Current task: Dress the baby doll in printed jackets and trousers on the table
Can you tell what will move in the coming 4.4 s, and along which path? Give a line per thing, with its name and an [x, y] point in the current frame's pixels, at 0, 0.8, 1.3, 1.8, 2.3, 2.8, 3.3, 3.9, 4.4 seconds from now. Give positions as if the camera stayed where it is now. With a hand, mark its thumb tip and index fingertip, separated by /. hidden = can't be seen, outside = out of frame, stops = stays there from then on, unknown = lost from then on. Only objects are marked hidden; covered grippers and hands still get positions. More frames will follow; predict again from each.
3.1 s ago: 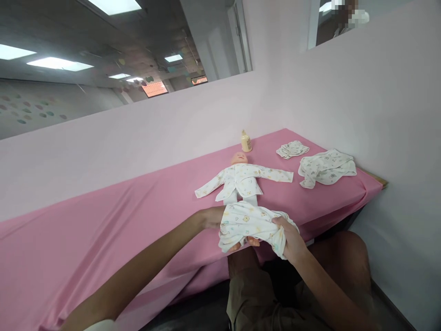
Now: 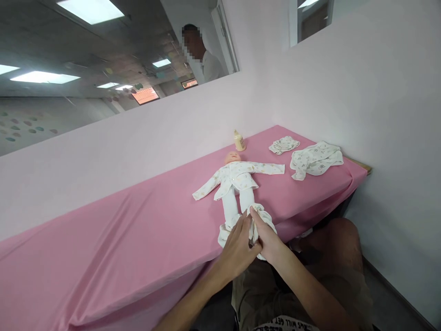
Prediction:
left hand: [256, 242]/[255, 211] [247, 220]/[253, 217] [245, 231]/[253, 216] [241, 222]/[246, 209] [251, 228]/[247, 205] [229, 221]/[231, 210] [224, 218]/[224, 223] [226, 222]/[226, 223] [224, 219]/[225, 219]
right hand: [248, 208]/[245, 212] [245, 234]/[245, 228] [264, 232]/[257, 227] [256, 219]/[250, 208] [256, 221]/[253, 202] [261, 207]/[256, 202] [257, 213]/[258, 213] [256, 192]/[254, 193] [240, 201]/[238, 206]

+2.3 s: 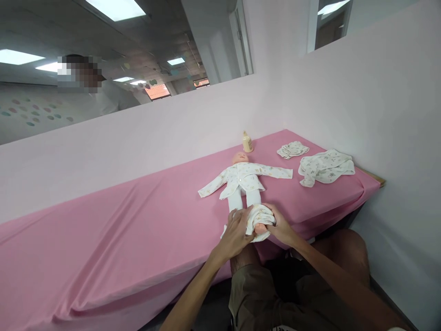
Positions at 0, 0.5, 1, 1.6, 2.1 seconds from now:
left hand: [257, 231]/[255, 207] [236, 222]/[238, 210] [231, 219]/[229, 224] [233, 222]/[231, 224] [230, 219]/[231, 219]
right hand: [263, 224]/[261, 205] [268, 210]/[262, 205] [264, 216]/[265, 216] [264, 194]/[261, 196] [247, 203]/[245, 207]

